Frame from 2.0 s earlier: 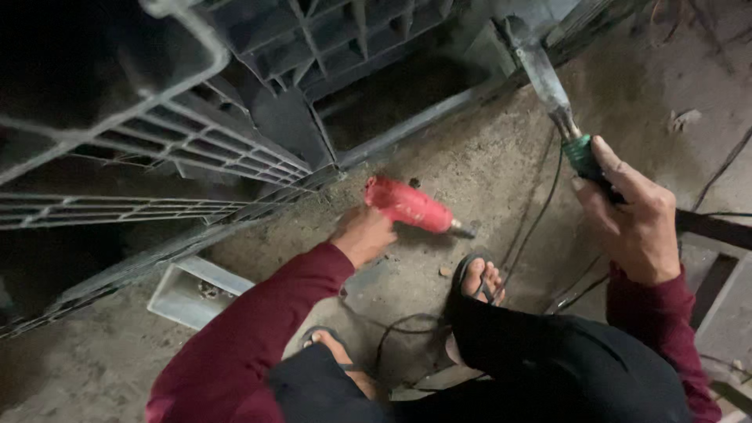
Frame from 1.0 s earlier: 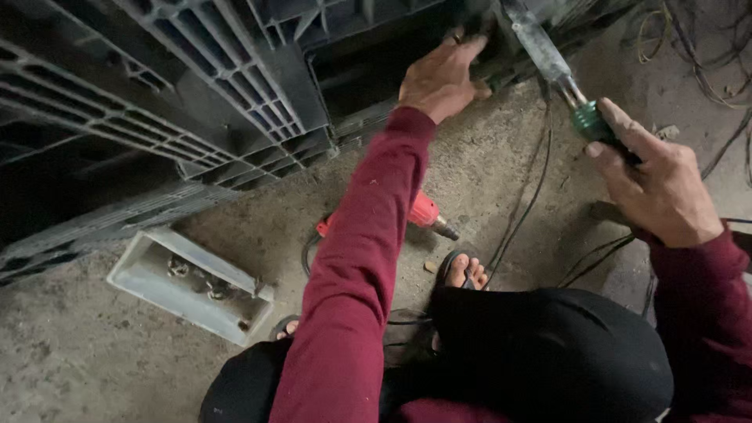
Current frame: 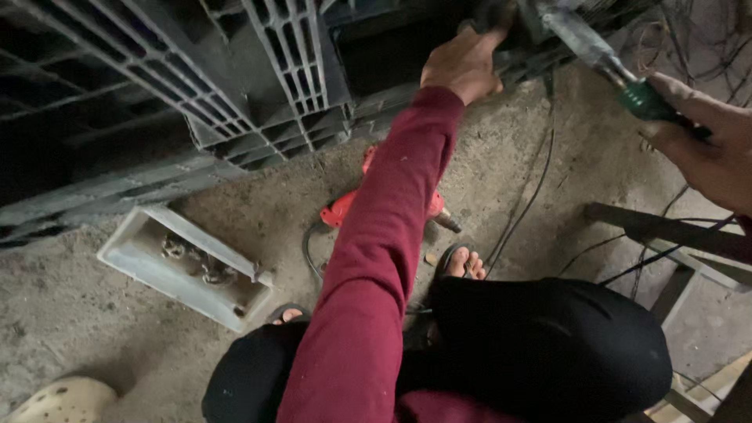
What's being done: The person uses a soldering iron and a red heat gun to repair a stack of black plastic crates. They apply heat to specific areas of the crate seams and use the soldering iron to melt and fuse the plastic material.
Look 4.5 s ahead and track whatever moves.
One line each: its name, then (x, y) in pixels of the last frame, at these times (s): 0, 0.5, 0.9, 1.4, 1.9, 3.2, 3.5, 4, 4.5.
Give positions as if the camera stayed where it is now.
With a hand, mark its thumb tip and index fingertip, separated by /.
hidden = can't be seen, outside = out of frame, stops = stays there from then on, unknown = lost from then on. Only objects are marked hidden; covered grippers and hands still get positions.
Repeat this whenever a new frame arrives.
green-handled soldering iron: (625, 82) (609, 84) (596, 90) (594, 91) (617, 92) (597, 102) (615, 105) (598, 111) (595, 114)
left hand: (498, 84)/(501, 28) (492, 85)/(499, 29) (489, 84)/(502, 13) (498, 76)/(501, 23) (493, 76)/(500, 24) (491, 76)/(500, 23) (488, 83)/(498, 23) (485, 74)/(494, 22) (482, 76)/(493, 33)
right hand: (644, 127)/(652, 77) (631, 141)/(648, 85) (617, 141)/(626, 86) (613, 148)/(626, 93) (638, 143)/(650, 95) (612, 163)/(627, 106) (638, 156)/(648, 105) (617, 166)/(629, 111) (611, 167)/(625, 112)

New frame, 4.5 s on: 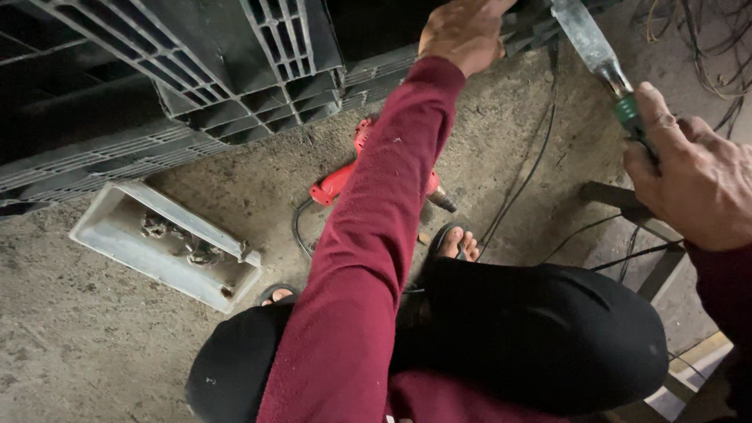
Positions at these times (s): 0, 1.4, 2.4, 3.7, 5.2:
green-handled soldering iron: (620, 89) (616, 113) (619, 121) (625, 127) (624, 117)
left hand: (495, 46)/outside (506, 59)/(518, 9) (495, 59)/(496, 26) unknown
right hand: (631, 147)/(653, 88) (625, 170)/(649, 112) (634, 176)/(653, 121) (638, 174)/(662, 125) (641, 169)/(658, 114)

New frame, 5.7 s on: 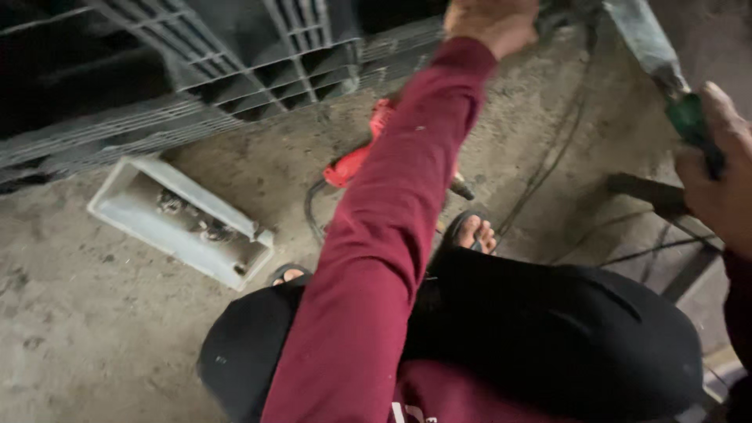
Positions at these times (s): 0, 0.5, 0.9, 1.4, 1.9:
green-handled soldering iron: (673, 87) (662, 93) (660, 97) (669, 95) (660, 57)
left hand: (528, 36)/(526, 9) (527, 40)/(523, 13) (525, 41)/(514, 25) (535, 24)/outside (532, 22)/outside
right hand: (690, 144)/(707, 90) (674, 150)/(700, 90) (670, 150)/(699, 94) (674, 149)/(706, 98) (668, 113)/(695, 55)

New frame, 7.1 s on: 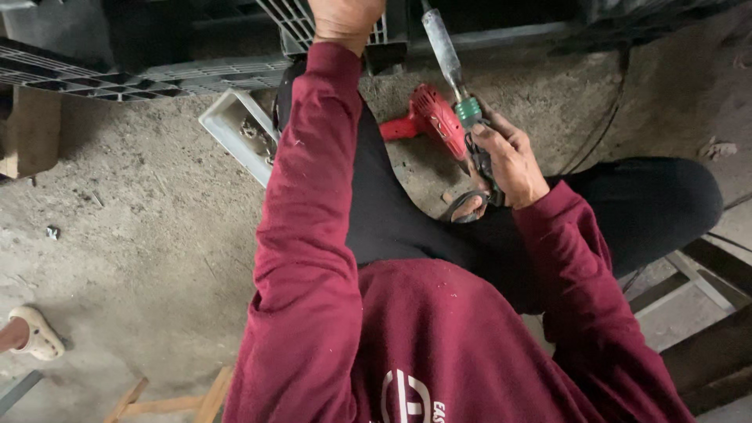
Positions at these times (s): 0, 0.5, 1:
right hand: (480, 132)/(470, 101) (485, 125)/(468, 112) (478, 138)/(465, 119)

